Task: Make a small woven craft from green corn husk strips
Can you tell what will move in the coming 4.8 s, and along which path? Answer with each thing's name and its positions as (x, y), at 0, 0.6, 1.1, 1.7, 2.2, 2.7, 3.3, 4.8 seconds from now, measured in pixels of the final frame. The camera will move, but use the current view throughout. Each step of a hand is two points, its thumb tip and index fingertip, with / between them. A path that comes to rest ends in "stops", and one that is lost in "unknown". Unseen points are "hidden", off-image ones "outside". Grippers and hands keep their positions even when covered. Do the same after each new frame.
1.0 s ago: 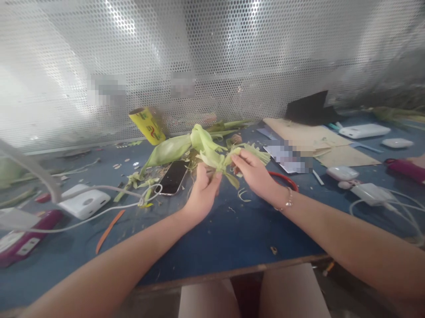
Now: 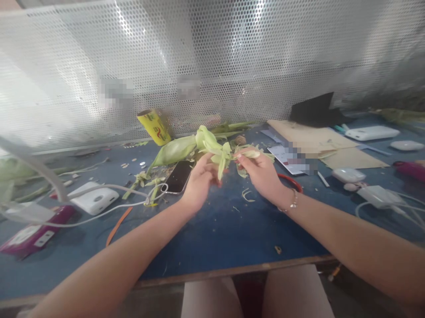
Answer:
small woven green corn husk craft: (224, 157) (224, 164) (222, 168) (219, 168) (222, 168) (227, 170) stops
left hand: (218, 174)/(218, 155) (232, 176)/(222, 167) (226, 170)/(214, 163) (225, 172)/(217, 162) (226, 169)/(222, 176) (229, 172)/(225, 182) (225, 167)/(223, 174) (225, 174)/(223, 176)
right hand: (237, 155)/(235, 159) (229, 162)/(229, 167) (226, 169)/(227, 172) (224, 171)/(225, 168) (227, 170)/(226, 157) (230, 164)/(231, 162) (232, 162)/(232, 155) (232, 163)/(234, 164)

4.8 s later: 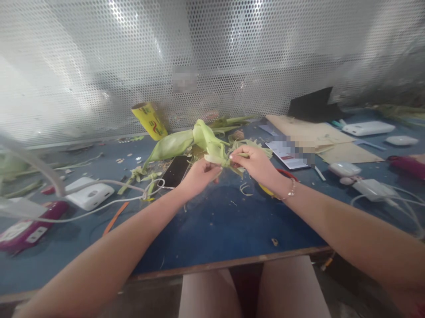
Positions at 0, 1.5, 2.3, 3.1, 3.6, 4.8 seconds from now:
small woven green corn husk craft: (225, 163) (223, 164) (226, 165) (225, 161) (227, 167) (214, 170)
left hand: (222, 169)/(220, 170) (218, 164)/(219, 167) (225, 168)/(222, 163) (231, 175)/(224, 161) (231, 171)/(227, 169) (210, 156)/(211, 167)
right hand: (230, 157)/(232, 159) (225, 160)/(232, 169) (223, 158)/(234, 160) (238, 152)/(235, 151) (236, 162)/(236, 160) (225, 173)/(224, 174)

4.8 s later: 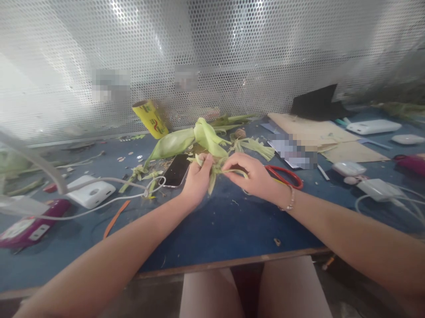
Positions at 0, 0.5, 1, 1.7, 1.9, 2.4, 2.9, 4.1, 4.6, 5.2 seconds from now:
small woven green corn husk craft: (215, 169) (220, 166) (222, 157) (226, 160) (224, 160) (227, 164) (220, 168) (224, 169) (234, 163) (232, 165)
left hand: (212, 155)/(212, 166) (218, 161)/(218, 161) (221, 163)/(211, 151) (222, 161)/(210, 162) (222, 161)/(215, 160) (230, 167)/(228, 166) (215, 163)/(221, 159) (220, 175)/(225, 164) (233, 181)/(233, 170) (232, 178)/(234, 172)
right hand: (226, 172)/(225, 173) (229, 167)/(227, 166) (227, 168)/(222, 159) (231, 153)/(238, 159) (227, 157)/(238, 161) (228, 166)/(233, 167) (223, 168)/(233, 170) (227, 171)/(228, 177) (234, 156)/(237, 156) (232, 160)/(235, 159)

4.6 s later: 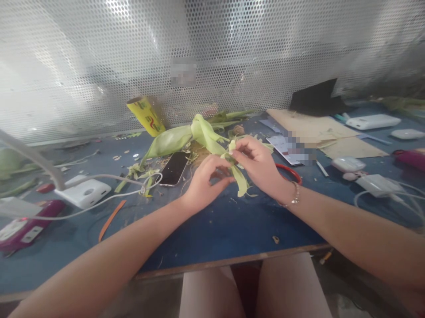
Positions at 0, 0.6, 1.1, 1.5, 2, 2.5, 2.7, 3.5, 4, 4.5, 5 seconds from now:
small woven green corn husk craft: (231, 160) (229, 162) (224, 165) (220, 163) (222, 159) (223, 161) (220, 162) (218, 179) (218, 173) (216, 166) (218, 165)
left hand: (230, 179)/(230, 167) (230, 175)/(231, 170) (223, 177)/(221, 153) (214, 160)/(218, 161) (212, 157)/(211, 149) (218, 160)/(217, 158) (214, 153)/(215, 162) (218, 174)/(226, 165) (213, 173)/(222, 162) (216, 162)/(214, 163) (218, 162)/(217, 161)
right hand: (231, 153)/(235, 153) (230, 157)/(233, 156) (232, 164)/(238, 166) (230, 168)/(237, 168) (228, 162)/(228, 163) (230, 164)/(233, 168) (228, 169)/(228, 175) (223, 182)/(219, 188) (225, 175)/(220, 180) (223, 167)/(222, 168) (227, 160)/(228, 166)

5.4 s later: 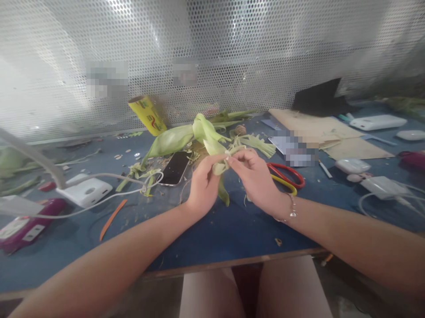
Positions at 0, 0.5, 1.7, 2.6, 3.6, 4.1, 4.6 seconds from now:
small woven green corn husk craft: (221, 167) (220, 166) (220, 168) (224, 170) (220, 167) (227, 174) (227, 172)
left hand: (220, 166)/(227, 159) (218, 166)/(225, 157) (224, 166)/(227, 166) (227, 166)/(229, 174) (225, 163)/(223, 172) (237, 172)/(236, 176) (228, 176)/(233, 171)
right hand: (227, 158)/(230, 164) (225, 158)/(231, 147) (230, 161)/(220, 159) (227, 159)/(228, 159) (227, 163)/(221, 166) (230, 166)/(227, 169) (233, 168)/(222, 170)

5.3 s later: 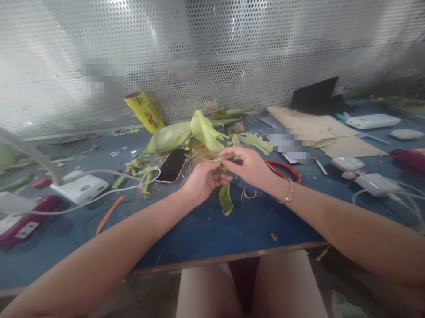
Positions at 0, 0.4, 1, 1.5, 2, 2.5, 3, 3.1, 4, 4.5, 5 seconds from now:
small woven green corn husk craft: (224, 169) (226, 166) (224, 168) (223, 167) (222, 168) (223, 168) (222, 170) (223, 170) (218, 161) stops
left hand: (223, 163)/(228, 164) (223, 158)/(228, 163) (220, 159)/(226, 166) (227, 156)/(226, 168) (226, 157)/(227, 166) (225, 159)/(229, 167) (224, 159)/(229, 168) (223, 159)/(228, 167) (225, 162)/(223, 162) (229, 169)/(212, 151) (226, 171)/(218, 154)
right hand: (223, 162)/(218, 157) (226, 158)/(221, 155) (227, 162)/(221, 162) (226, 162)/(223, 158) (225, 163)/(220, 157) (227, 161)/(220, 157) (229, 162)/(220, 165) (228, 163)/(221, 166) (228, 161)/(217, 156) (228, 165)/(221, 148) (234, 167)/(217, 147)

